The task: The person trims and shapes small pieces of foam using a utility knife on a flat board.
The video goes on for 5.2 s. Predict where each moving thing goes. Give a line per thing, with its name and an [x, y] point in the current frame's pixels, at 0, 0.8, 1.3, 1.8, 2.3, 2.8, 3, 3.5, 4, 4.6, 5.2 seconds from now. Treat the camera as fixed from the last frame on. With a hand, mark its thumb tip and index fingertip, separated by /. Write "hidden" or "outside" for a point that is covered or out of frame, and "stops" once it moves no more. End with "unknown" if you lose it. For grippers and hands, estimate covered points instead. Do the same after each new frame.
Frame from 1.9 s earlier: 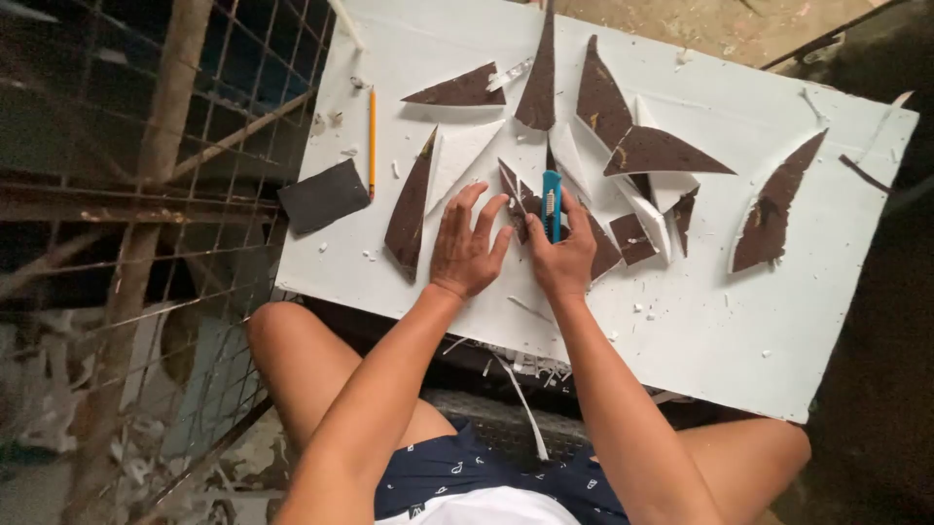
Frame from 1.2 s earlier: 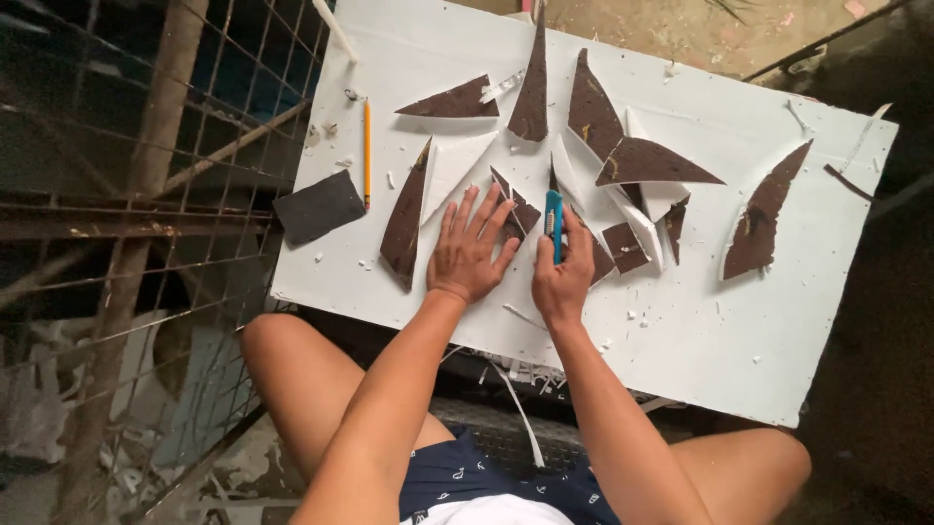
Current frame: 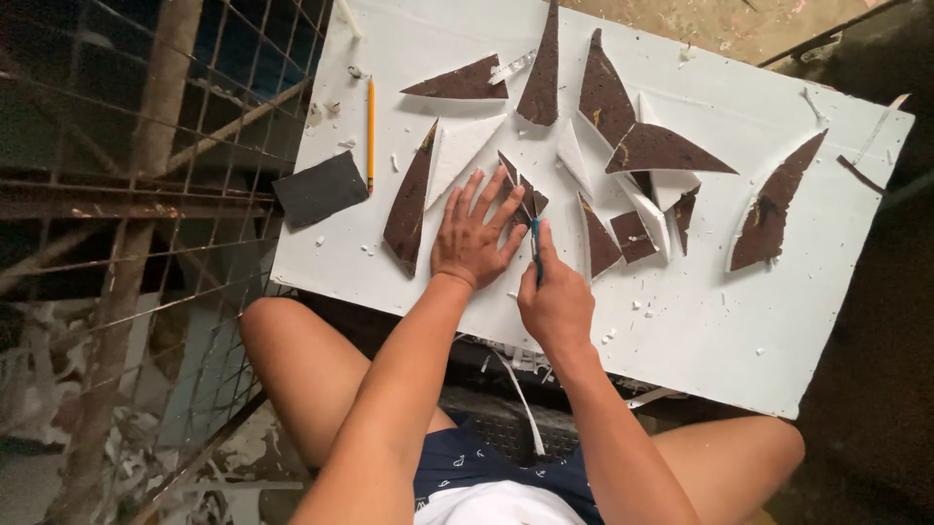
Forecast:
blue utility knife: [536, 245] [535, 268] [551, 236] [545, 235] [545, 237] [543, 249] [543, 252] [568, 259] [544, 249] [583, 240] [581, 204]
right hand: [534, 270]/[542, 223] [535, 297]/[543, 249] [546, 263]/[559, 220] [543, 261]/[554, 219] [542, 263]/[552, 222] [540, 275]/[550, 235] [539, 278]/[551, 239] [559, 282]/[579, 243] [540, 272]/[551, 230] [566, 258]/[588, 225] [561, 226]/[582, 200]

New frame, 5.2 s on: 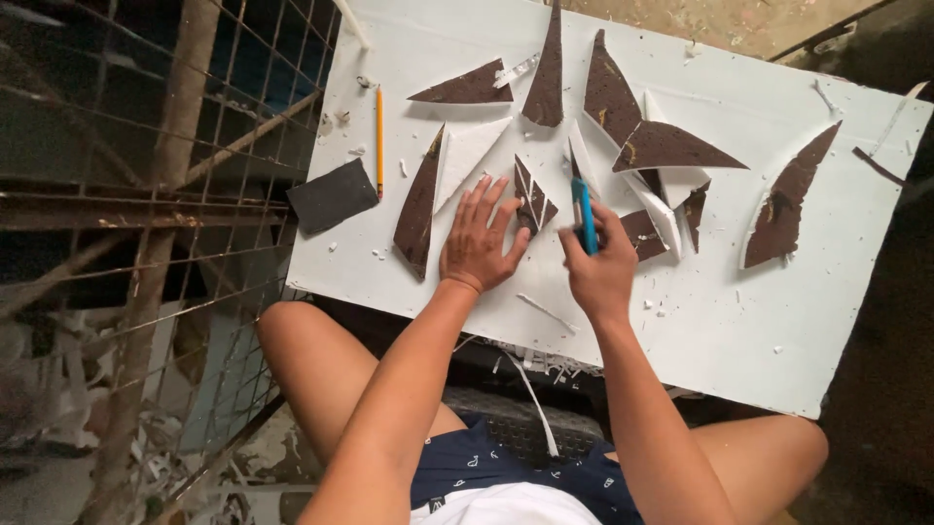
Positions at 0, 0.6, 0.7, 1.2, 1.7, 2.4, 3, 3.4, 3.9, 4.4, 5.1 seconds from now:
blue utility knife: [582, 207] [612, 312] [609, 291] [533, 246] [523, 242] [523, 241] [533, 257] [530, 233] stops
small grooved brown foam piece: [533, 201] [544, 211] [536, 194] [514, 171] stops
left hand: [527, 231]/[520, 201] [513, 214]/[531, 192] [511, 217]/[515, 193] [509, 208]/[502, 186] stops
right hand: [563, 230]/[583, 203] [607, 347]/[609, 308] [603, 317]/[607, 285] [530, 273]/[540, 223] [526, 270]/[527, 224] [527, 272]/[529, 224] [537, 285]/[539, 236] [532, 255]/[536, 217] [530, 254]/[534, 217] stops

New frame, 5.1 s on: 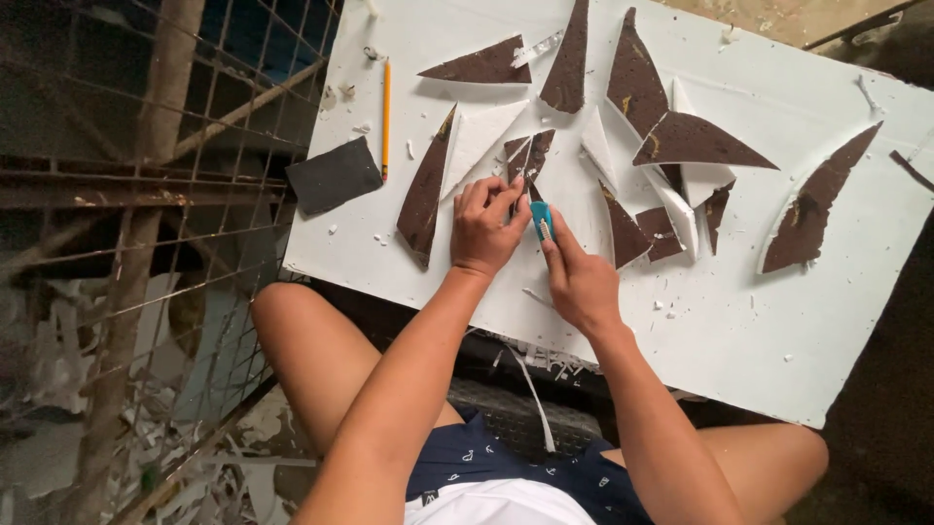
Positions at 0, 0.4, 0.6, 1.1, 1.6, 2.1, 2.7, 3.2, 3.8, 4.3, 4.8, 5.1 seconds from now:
blue utility knife: [541, 222] [565, 227] [551, 236] [549, 241] [547, 242] [576, 220] [554, 213] [550, 211] [555, 230] [554, 210] stops
left hand: [525, 195]/[523, 182] [522, 200]/[521, 184] [522, 200]/[521, 185] [521, 199]/[521, 183] [523, 198]/[522, 183] [526, 199]/[516, 188] [527, 196]/[535, 165] stops
right hand: [544, 246]/[546, 208] [555, 248]/[574, 199] [550, 260]/[555, 215] [547, 265]/[550, 218] [545, 267]/[549, 221] [573, 249]/[581, 204] [551, 241]/[558, 195] [549, 237]/[554, 191] [556, 261]/[560, 214] [553, 234]/[562, 190] stops

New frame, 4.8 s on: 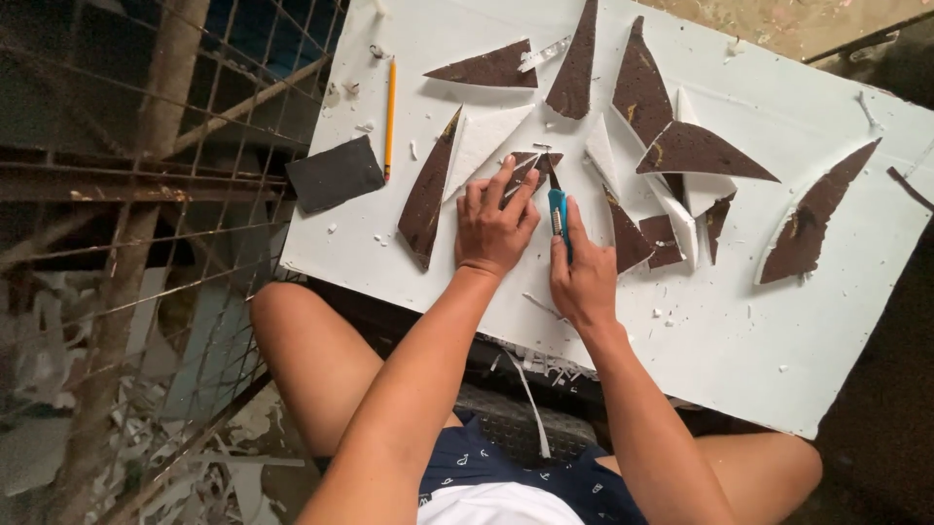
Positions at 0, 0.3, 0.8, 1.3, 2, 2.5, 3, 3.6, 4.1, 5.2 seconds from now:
blue utility knife: [558, 213] [556, 209] [562, 212] [613, 198] [694, 243] [611, 229] [598, 244] [578, 252] [567, 239] [558, 238]
small grooved brown foam piece: [531, 171] [530, 171] [533, 172] [546, 193] [640, 202] [575, 192] [549, 178] stops
left hand: [529, 197]/[539, 171] [529, 196]/[538, 171] [528, 199]/[539, 172] [529, 218]/[541, 190] [568, 317]/[586, 291] [575, 214]/[565, 195] [546, 197]/[535, 177] [547, 192]/[536, 184] [550, 199]/[544, 189] [543, 177]/[535, 172]
right hand: [557, 238]/[565, 193] [555, 236]/[563, 192] [554, 238]/[557, 195] [592, 213]/[601, 199] [664, 236]/[685, 220] [581, 234]/[589, 227] [597, 255]/[597, 226] [584, 262]/[585, 226] [572, 246]/[574, 207] [561, 246]/[564, 206]

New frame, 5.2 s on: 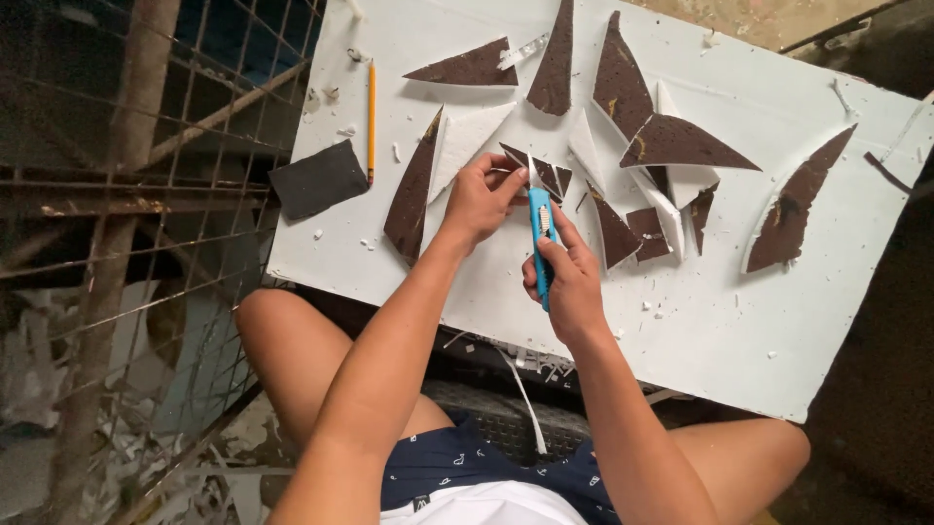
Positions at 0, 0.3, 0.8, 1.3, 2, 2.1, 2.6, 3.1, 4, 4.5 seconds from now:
blue utility knife: [541, 233] [538, 234] [533, 222] [526, 214] [513, 206] [508, 195] [600, 162] [576, 61] [546, 231] [550, 231]
small grooved brown foam piece: [536, 174] [538, 175] [538, 174] [541, 172] [543, 172] [546, 174] [538, 186] [535, 201] [527, 175] [528, 175]
right hand: [544, 241]/[547, 201] [544, 238]/[544, 200] [538, 223]/[538, 192] [533, 213]/[538, 182] [520, 204]/[527, 172] [514, 192]/[520, 163] [570, 184]/[581, 168] [538, 102]/[559, 95] [540, 231]/[560, 196] [545, 233]/[560, 199]

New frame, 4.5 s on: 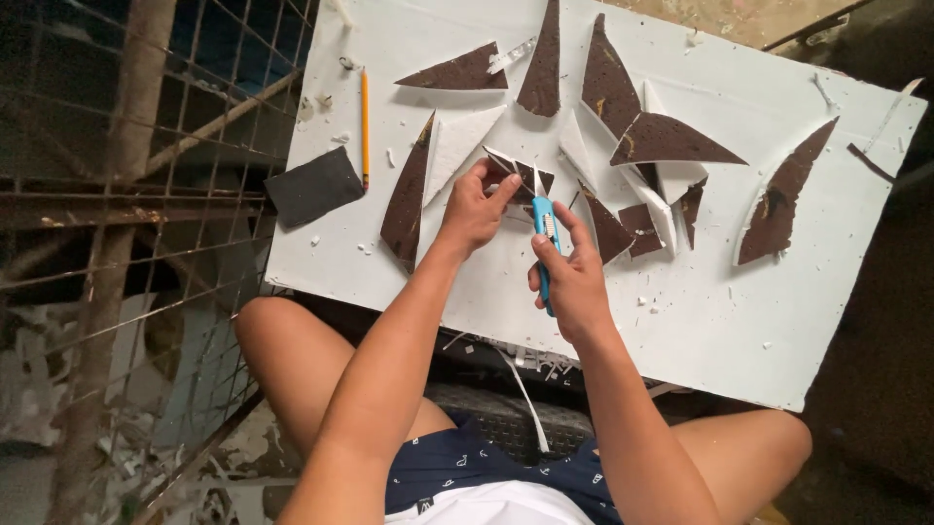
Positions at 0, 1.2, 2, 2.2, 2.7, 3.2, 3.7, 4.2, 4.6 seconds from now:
blue utility knife: [544, 233] [523, 209] [550, 234] [575, 228] [551, 235] [551, 236] [545, 225] [538, 216] [550, 221]
left hand: [517, 179]/[512, 172] [518, 179]/[516, 173] [534, 182]/[509, 162] [533, 187]/[512, 175] [532, 181]/[515, 183] [530, 181]/[514, 185] [532, 181]/[514, 188] [527, 185]/[514, 188] [533, 190]/[515, 186]
right hand: [540, 236]/[553, 202] [520, 207]/[532, 179] [544, 257]/[551, 209] [572, 247]/[582, 209] [555, 241]/[557, 205] [554, 242]/[557, 208] [549, 228]/[549, 197] [541, 221]/[544, 191] [554, 225]/[556, 192]

